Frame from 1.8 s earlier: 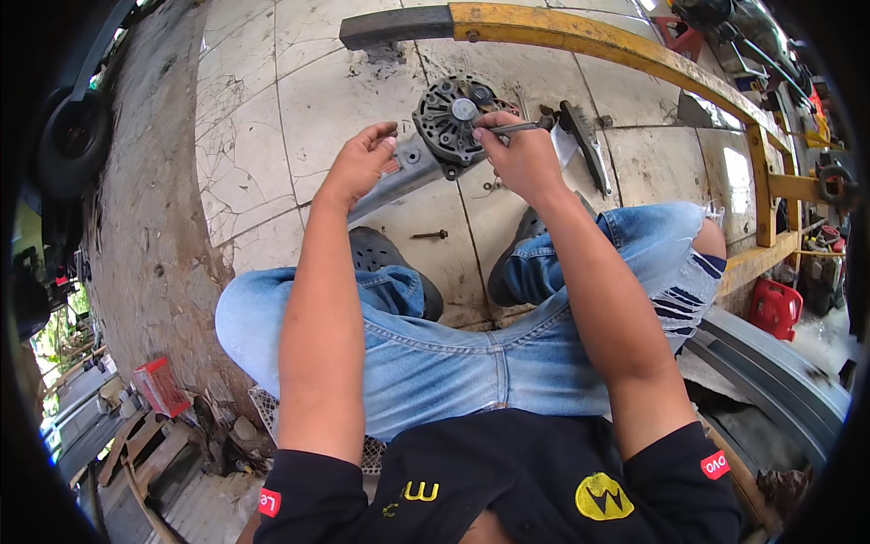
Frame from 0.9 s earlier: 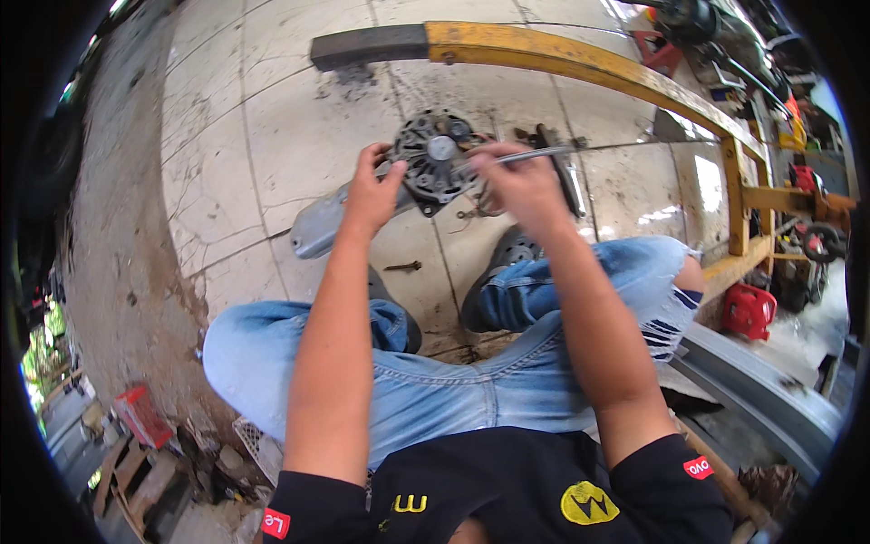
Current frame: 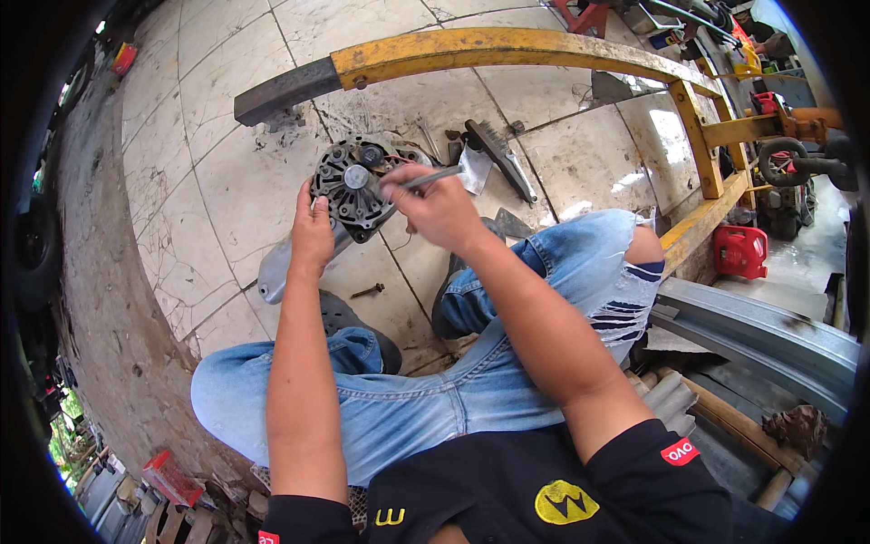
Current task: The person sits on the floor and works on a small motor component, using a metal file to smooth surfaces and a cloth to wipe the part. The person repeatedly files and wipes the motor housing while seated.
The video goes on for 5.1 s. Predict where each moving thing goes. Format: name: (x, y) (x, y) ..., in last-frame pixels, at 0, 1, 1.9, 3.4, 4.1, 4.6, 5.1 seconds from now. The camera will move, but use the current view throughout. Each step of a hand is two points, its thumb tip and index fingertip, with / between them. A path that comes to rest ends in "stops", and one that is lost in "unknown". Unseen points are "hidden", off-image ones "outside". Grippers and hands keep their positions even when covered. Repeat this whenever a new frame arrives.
thin metal file: (427, 180) (482, 164) (452, 203) stops
silver wrench: hidden hidden (524, 166) (489, 88) (540, 175) (565, 132) hidden
right hand: (393, 181)/(393, 177) (458, 189)/(477, 194) (526, 176)/(533, 177) (496, 107)/(486, 102) (554, 183)/(550, 182) (569, 148)/(574, 149) (542, 133)/(557, 127)

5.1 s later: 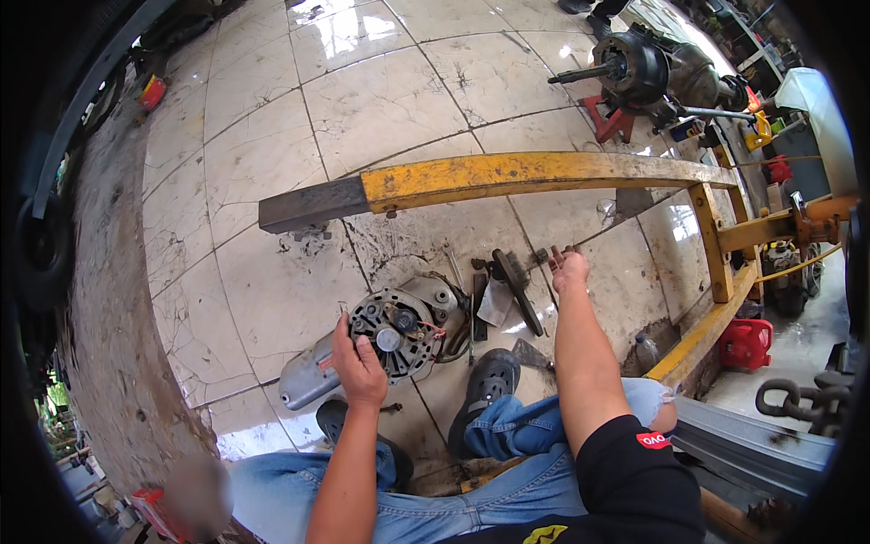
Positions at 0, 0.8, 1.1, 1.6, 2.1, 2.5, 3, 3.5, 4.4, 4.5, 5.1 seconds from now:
red sandpaper with white backing: (495, 303) (495, 303) (492, 294) (497, 300) (493, 302) (407, 331) (412, 304) (480, 323) (478, 337) stops
dark-handled wire brush: (518, 290) (512, 281) (514, 297) (514, 297) (514, 297) (514, 297) (514, 297) (514, 297) (516, 282) (518, 278) (503, 259)
left hand: (360, 338)/(343, 315) (366, 329)/(348, 307) (362, 331)/(344, 309) (367, 321)/(350, 300) (380, 319)/(345, 290) (426, 356)/(353, 299) (427, 358)/(353, 296) stops
right hand: (563, 255)/(578, 245) (530, 309)/(544, 297) (486, 305)/(496, 298) (504, 298)/(506, 296) (515, 276)/(509, 260) (438, 330)/(419, 306) (447, 308)/(424, 285) (494, 310)/(487, 299) (539, 300)/(548, 288) (539, 306)/(550, 293) (524, 282)/(537, 272)

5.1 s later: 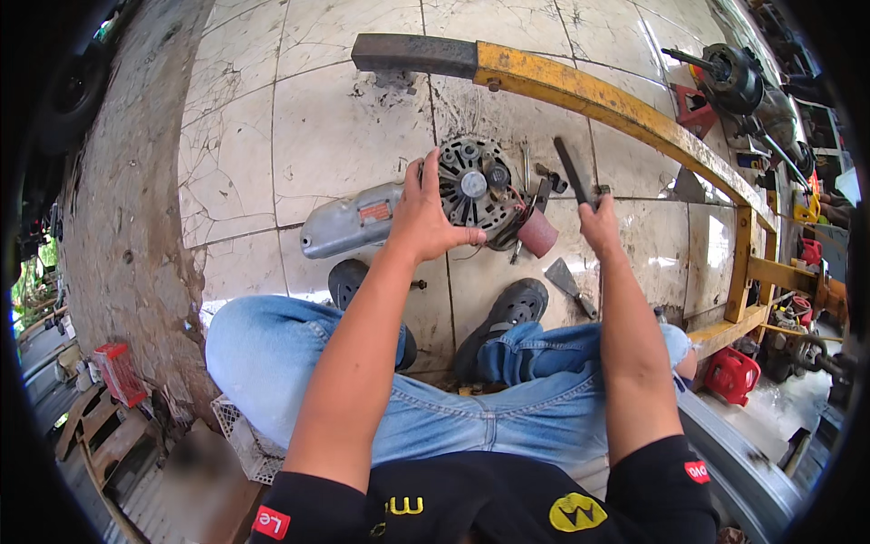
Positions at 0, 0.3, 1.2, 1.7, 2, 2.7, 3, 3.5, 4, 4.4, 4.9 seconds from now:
dark-handled wire brush: (572, 174) (554, 199) (555, 178) (524, 151) (525, 170) (427, 288) (396, 344) (448, 269) (519, 164) (561, 183) (483, 224)
left hand: (478, 236)/(431, 147) (478, 233)/(428, 144) (479, 235)/(429, 142) (479, 234)/(428, 142) (476, 235)/(427, 144) (415, 251)/(387, 220) (410, 273)/(406, 259) (412, 281)/(412, 267) (409, 189)/(408, 187) (416, 191)/(421, 196) (413, 191)/(427, 199)
right hand: (582, 204)/(594, 202) (576, 261)/(575, 230) (585, 207)/(573, 199) (526, 200)/(531, 192) (530, 217)/(537, 204) (497, 334)/(488, 293) (481, 366)/(457, 332) (509, 316)/(497, 281) (546, 201)/(539, 197) (576, 222)/(577, 214) (524, 266)/(526, 242)

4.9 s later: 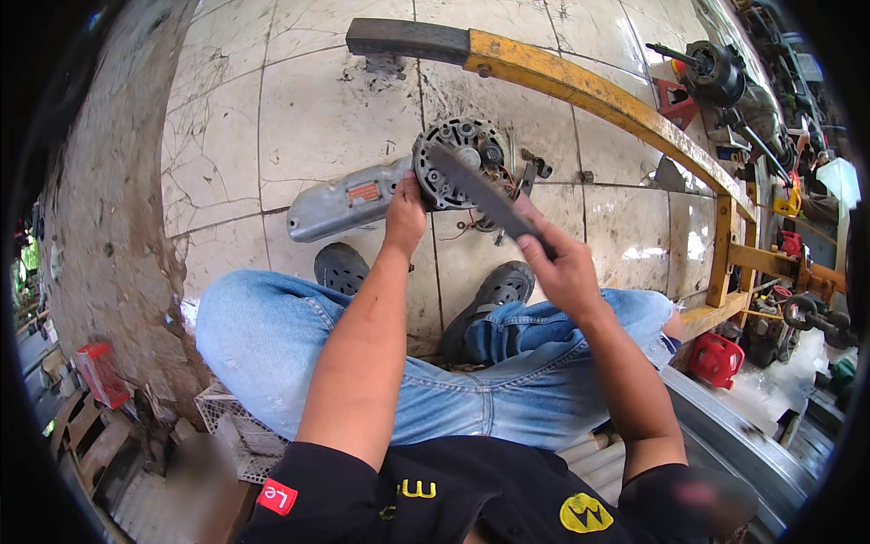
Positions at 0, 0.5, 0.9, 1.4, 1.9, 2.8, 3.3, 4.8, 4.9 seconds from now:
dark-handled wire brush: (484, 194) (412, 211) (283, 170) (309, 142) (323, 116) (265, 181) (327, 145) (447, 206) (474, 209)
left hand: (405, 172)/(417, 182) (414, 166)/(423, 186) (417, 162)/(423, 181) (419, 161)/(427, 184) (422, 162)/(429, 181) (425, 162)/(428, 181) (423, 161)/(424, 179) (411, 163)/(419, 185) (414, 165)/(421, 186)
right hand: (521, 239)/(521, 217) (536, 244)/(531, 228) (472, 187)/(480, 168) (474, 172)/(491, 128) (461, 140)/(475, 99) (459, 188)/(461, 143) (471, 175)/(486, 125) (498, 229)/(507, 200) (504, 241)/(513, 215)

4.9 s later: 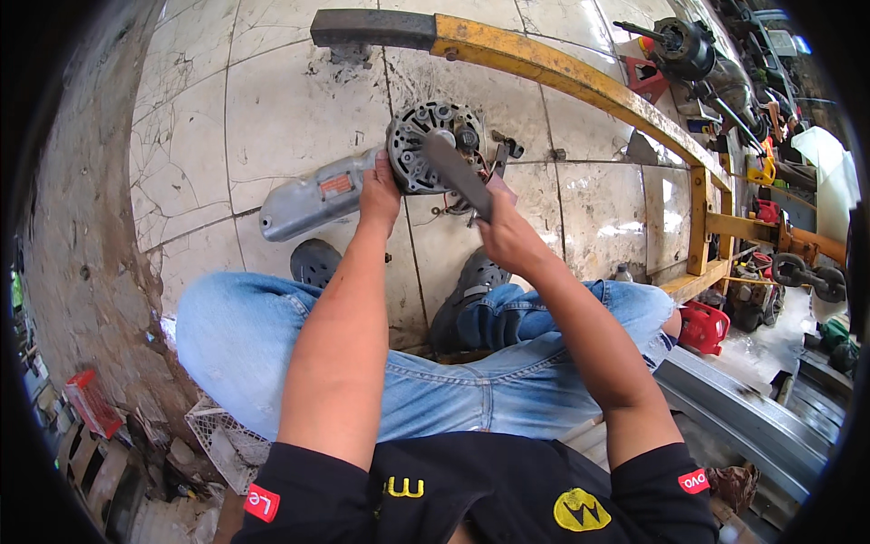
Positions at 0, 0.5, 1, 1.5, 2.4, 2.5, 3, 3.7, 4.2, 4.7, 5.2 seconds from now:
round alternator motor housing: (436, 147) (429, 150) (418, 149) (418, 153) (426, 153) stops
thin metal file: (472, 220) (472, 220) (472, 220) (472, 220) (516, 193) (565, 145) (519, 181) (511, 205) (518, 197) (522, 204) (517, 209)
dark-handled wire brush: (459, 175) (498, 189) (538, 154) (542, 179) (555, 185) stops
left hand: (380, 154)/(389, 176) (373, 157)/(387, 179) (358, 160)/(362, 167) (382, 136)/(372, 134) (400, 150)/(372, 139) (411, 161)/(379, 121) (437, 206)/(379, 120) (435, 206)/(385, 116) (435, 207)/(371, 120) (421, 212)/(378, 121) (432, 213)/(378, 123)
right hand: (479, 221)/(485, 195) (522, 227)/(526, 206) (525, 189)/(545, 184) (508, 204)/(522, 202) (512, 208)/(511, 208) (544, 170)/(541, 168) (491, 173)/(491, 166) (483, 188)/(485, 180) stops

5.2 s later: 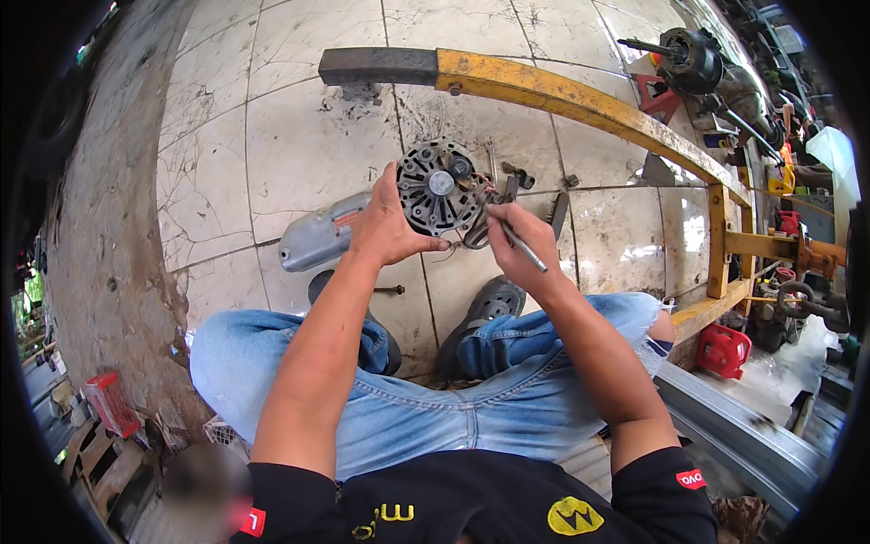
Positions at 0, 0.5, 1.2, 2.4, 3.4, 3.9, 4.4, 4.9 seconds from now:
thin metal file: (521, 245) (514, 253) (517, 239) (513, 231) (504, 229) (501, 232) (501, 230) (507, 224)
right hand: (487, 226)/(491, 220) (481, 235)/(482, 225) (487, 223)/(485, 217) (482, 211)/(481, 204) (475, 212)/(479, 207) (478, 216)/(482, 208) stops

